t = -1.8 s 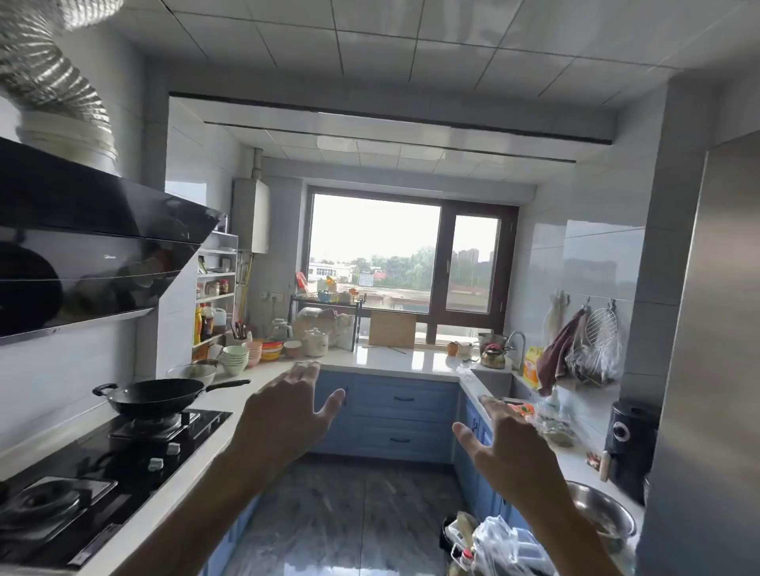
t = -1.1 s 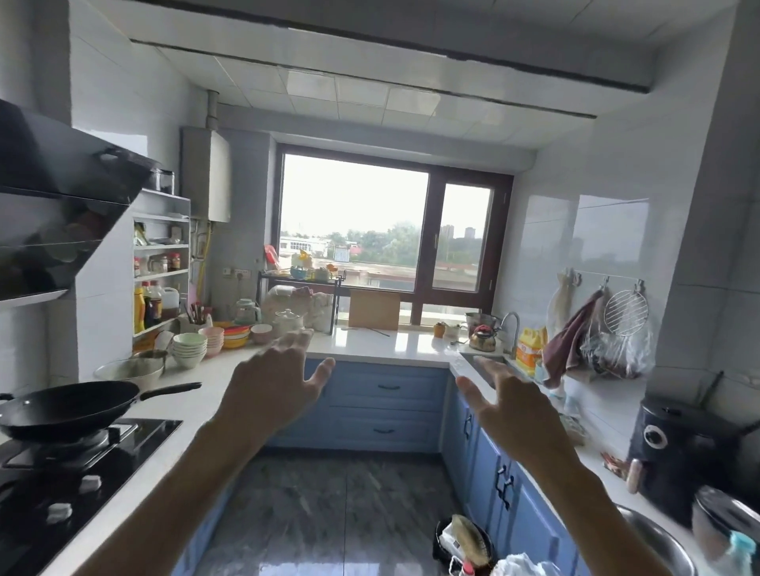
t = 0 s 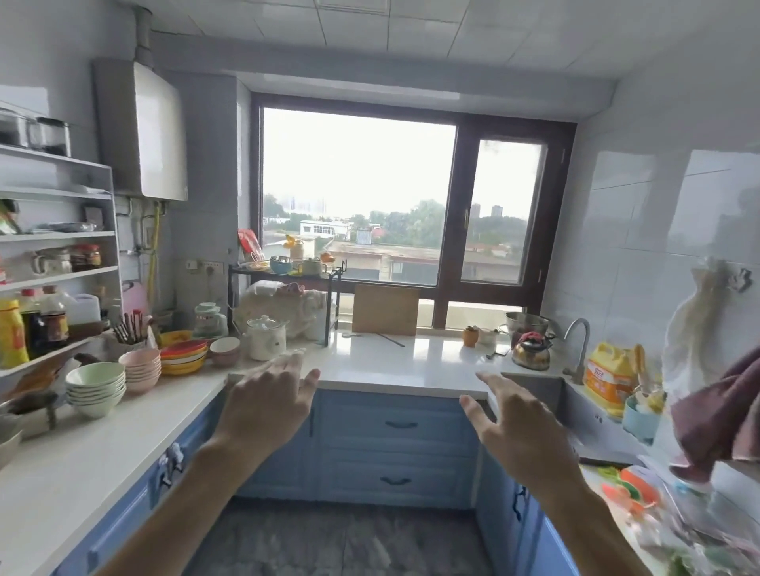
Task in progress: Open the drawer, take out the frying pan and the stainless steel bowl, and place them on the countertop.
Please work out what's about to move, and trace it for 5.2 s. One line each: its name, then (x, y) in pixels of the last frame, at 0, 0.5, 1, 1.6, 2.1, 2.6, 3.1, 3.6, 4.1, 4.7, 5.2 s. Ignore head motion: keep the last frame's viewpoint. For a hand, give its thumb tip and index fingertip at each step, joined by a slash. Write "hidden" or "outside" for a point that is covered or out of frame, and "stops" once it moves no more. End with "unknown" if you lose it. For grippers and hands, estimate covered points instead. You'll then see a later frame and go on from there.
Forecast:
blue drawer with wire rack: (400, 425) (400, 425) (400, 425) (400, 425) (400, 425) (399, 424) (399, 425) (402, 449) (399, 461) (405, 473) (407, 474)
left hand: (319, 366)/(309, 340) (336, 307)/(332, 294) (364, 300)/(364, 296) (393, 349)/(391, 354) (396, 422)/(394, 421) (397, 424)/(397, 428) (398, 429)/(398, 430) (398, 457)/(400, 459) (400, 473)/(401, 474) (404, 488)/(405, 487) (404, 493)/(404, 493)
right hand: (460, 395)/(474, 365) (411, 324)/(423, 309) (416, 311)/(423, 304) (416, 355)/(413, 356) (400, 420)/(402, 421) (399, 426)/(399, 431) (400, 432)/(399, 435) (403, 457)/(405, 462) (401, 471)/(405, 475) (406, 488)/(408, 492) (404, 494)/(406, 495)

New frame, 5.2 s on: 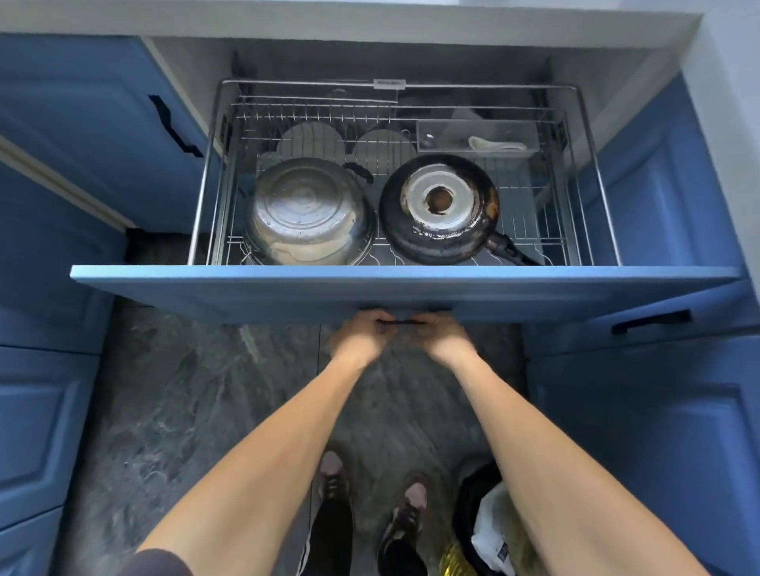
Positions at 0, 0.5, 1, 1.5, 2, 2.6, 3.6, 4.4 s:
blue drawer with wire rack: (404, 291) (421, 283) stops
black frying pan: (439, 209) (439, 209) (417, 250) (413, 273) (419, 263) (390, 276) outside outside
left hand: (394, 328)/(396, 322) (348, 145)/(360, 123) (409, 167)/(413, 140) (387, 198)/(410, 151) (391, 185)/(412, 128) (352, 165)/(348, 82) outside outside
right hand: (394, 339)/(399, 325) (605, 273)/(594, 221) (515, 202)/(524, 191) (484, 235)/(496, 223) (498, 222)/(510, 204) (484, 183)/(491, 157) outside outside

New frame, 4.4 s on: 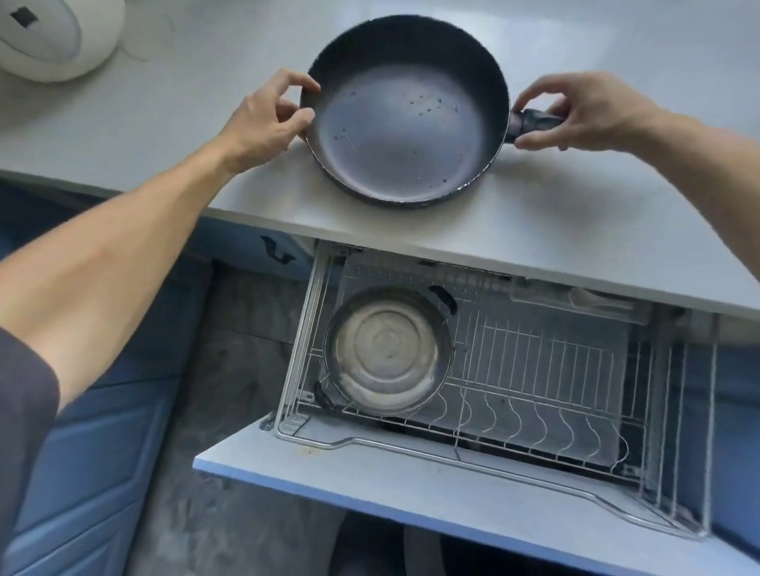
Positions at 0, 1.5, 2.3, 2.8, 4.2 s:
black frying pan: (406, 110) (389, 109) stops
stainless steel bowl with two black handles: (388, 350) (402, 351) (703, 420) outside outside
left hand: (310, 112)/(322, 90) (335, 416)/(339, 388) (542, 378)/(515, 357) outside outside
right hand: (517, 146)/(511, 116) (471, 318)/(465, 303) outside outside outside

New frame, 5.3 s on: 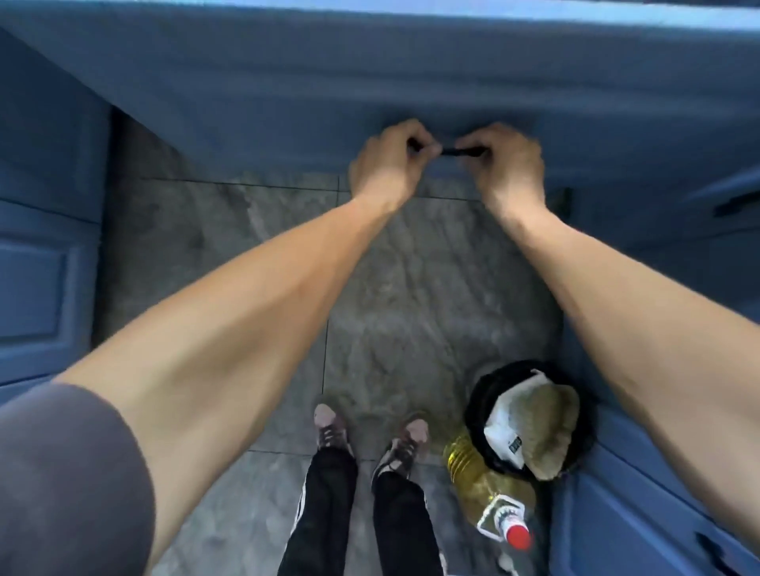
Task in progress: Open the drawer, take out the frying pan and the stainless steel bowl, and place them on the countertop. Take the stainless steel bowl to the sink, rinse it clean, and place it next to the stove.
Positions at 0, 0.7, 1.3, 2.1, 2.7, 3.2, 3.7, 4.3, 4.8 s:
blue drawer with wire rack: (445, 101) outside outside outside outside hidden hidden hidden hidden
left hand: (438, 142)/(435, 146) outside outside outside unknown
right hand: (465, 159)/(457, 146) outside outside outside unknown

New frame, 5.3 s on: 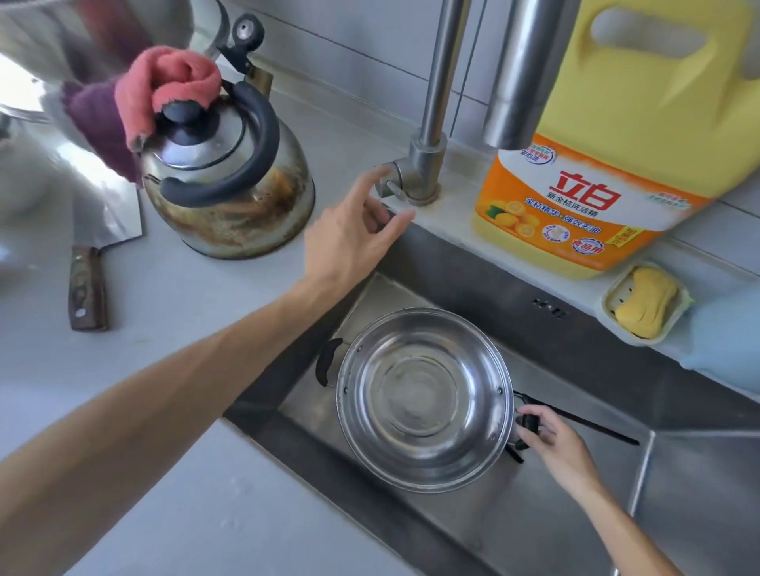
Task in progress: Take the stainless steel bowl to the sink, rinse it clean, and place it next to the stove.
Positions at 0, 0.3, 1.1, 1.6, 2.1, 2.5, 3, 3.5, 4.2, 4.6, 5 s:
stainless steel bowl with two black handles: (424, 399) (425, 398) (423, 393) (453, 415) (457, 337) (406, 393) (464, 359) (426, 415) (443, 361) (443, 411) (471, 349)
left hand: (412, 206)/(393, 169) (396, 190)/(403, 187) (352, 381)/(348, 364) (346, 389)/(347, 373) (317, 333)/(299, 335) (312, 334)/(333, 311) (323, 386)/(339, 395) (317, 342)/(336, 351) (326, 344)/(342, 344) (298, 398)/(317, 396) (327, 373)/(336, 375)
right hand: (517, 431)/(514, 418) (516, 432)/(514, 415) (519, 432)/(516, 418) (559, 423)/(555, 414) (588, 406)/(596, 395) (490, 441)/(477, 423) (594, 400)/(599, 380) (526, 445)/(511, 436) (542, 428)/(550, 417) (573, 406)/(557, 390) (605, 403)/(614, 387)

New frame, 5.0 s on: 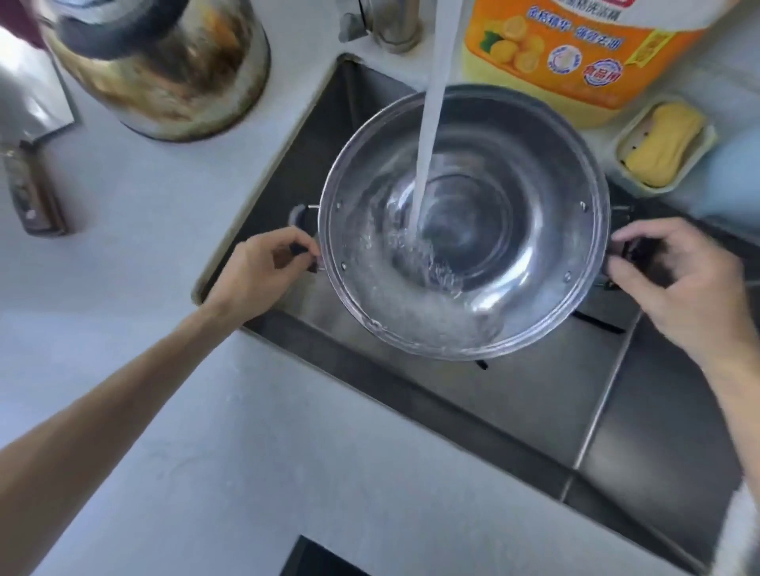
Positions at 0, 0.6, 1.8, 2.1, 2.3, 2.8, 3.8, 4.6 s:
stainless steel bowl with two black handles: (463, 222) (433, 282) (480, 249) (447, 261) (419, 266) (425, 264) (429, 268) (432, 250)
left hand: (310, 257)/(319, 258) (295, 265)/(297, 228) (318, 199)/(335, 210) (311, 204)/(320, 197) (277, 185)/(294, 179) (289, 254)/(294, 252) (285, 265)/(299, 258) (299, 202)/(289, 130)
right hand: (603, 255)/(614, 232) (553, 280)/(550, 260) (625, 266)/(623, 267) (560, 306)/(554, 266) (515, 327)/(512, 292) (548, 249)/(534, 241) (559, 250)/(547, 238) (531, 292)/(528, 279)

